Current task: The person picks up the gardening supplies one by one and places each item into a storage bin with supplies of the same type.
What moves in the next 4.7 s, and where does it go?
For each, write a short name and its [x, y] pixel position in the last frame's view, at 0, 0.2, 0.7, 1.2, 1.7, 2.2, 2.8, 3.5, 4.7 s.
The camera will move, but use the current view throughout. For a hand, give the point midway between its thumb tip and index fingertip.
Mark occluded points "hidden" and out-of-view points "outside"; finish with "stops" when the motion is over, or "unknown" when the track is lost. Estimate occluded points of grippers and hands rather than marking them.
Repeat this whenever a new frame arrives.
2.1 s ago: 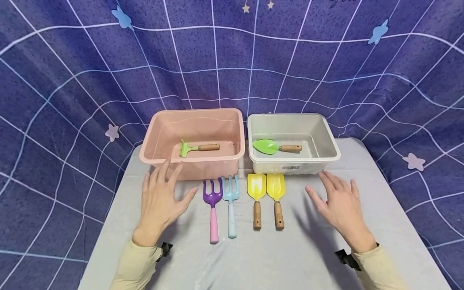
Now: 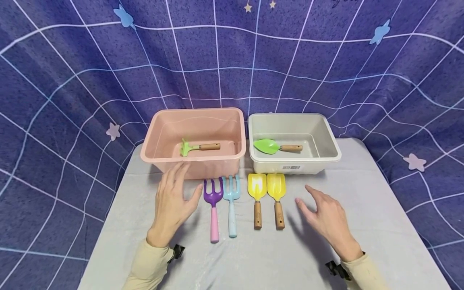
left hand: [190, 174] [192, 174] [198, 175] [205, 174] [210, 174] [218, 174] [221, 173] [232, 174] [246, 174]
right hand: [298, 193] [298, 193] [293, 196] [292, 198] [290, 200] [290, 201] [286, 205] [281, 208] [278, 212]

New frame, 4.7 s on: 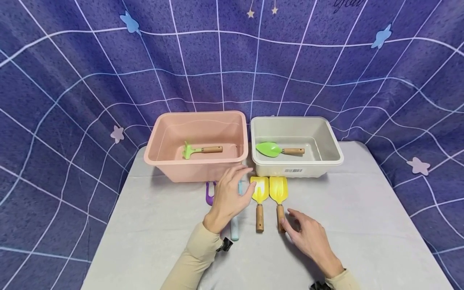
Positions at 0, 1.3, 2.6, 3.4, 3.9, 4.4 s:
left hand: [249, 176] [257, 174] [259, 166] stops

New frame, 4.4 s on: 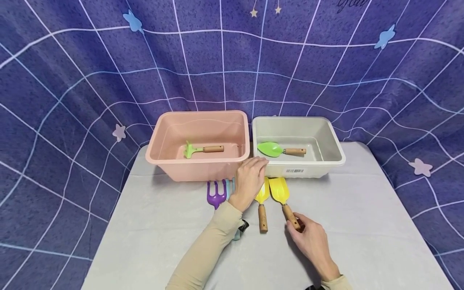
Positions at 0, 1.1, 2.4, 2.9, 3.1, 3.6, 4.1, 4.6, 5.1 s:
yellow shovel with wooden handle: [284, 203] [291, 202] [302, 202] [300, 202] [301, 201] [305, 201] stops
right hand: [285, 218] [299, 213] [314, 210] [312, 209] [314, 208] [318, 208] stops

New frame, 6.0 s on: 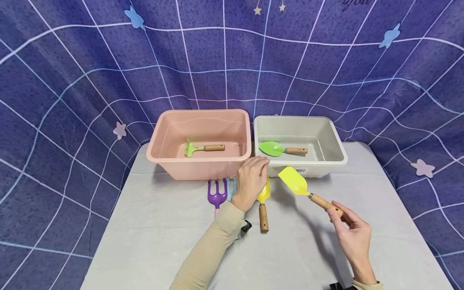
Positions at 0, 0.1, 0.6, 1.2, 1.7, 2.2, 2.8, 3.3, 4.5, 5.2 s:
yellow shovel with wooden handle: [308, 194] [308, 194] [309, 194] [309, 191] [309, 190] [310, 188] [312, 185] [308, 180] [309, 170] [309, 162]
right hand: [326, 206] [327, 206] [328, 206] [328, 203] [328, 202] [330, 199] [331, 195] [326, 189] [328, 177] [328, 169]

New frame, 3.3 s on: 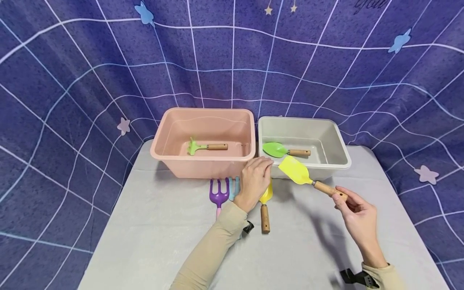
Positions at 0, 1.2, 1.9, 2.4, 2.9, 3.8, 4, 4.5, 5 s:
yellow shovel with wooden handle: [312, 182] [313, 172] [314, 164] [312, 161] [311, 157] [311, 152] [310, 151] [307, 151] [305, 149]
right hand: [331, 191] [333, 180] [333, 172] [331, 167] [330, 163] [330, 155] [328, 154] [324, 153] [323, 152]

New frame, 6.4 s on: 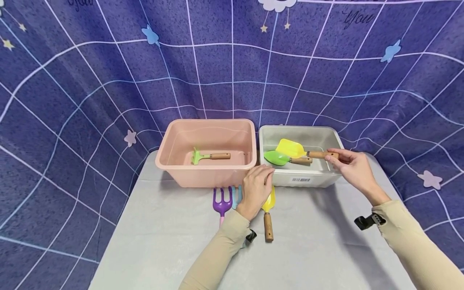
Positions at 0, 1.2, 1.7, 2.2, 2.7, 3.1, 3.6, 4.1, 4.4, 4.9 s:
yellow shovel with wooden handle: [305, 153] [300, 156] [298, 154] [298, 155] [298, 157] [296, 156] [295, 157] [294, 163] [290, 167] [290, 167]
right hand: [322, 154] [314, 155] [312, 153] [311, 153] [311, 155] [309, 153] [307, 153] [307, 153] [310, 152] [311, 150]

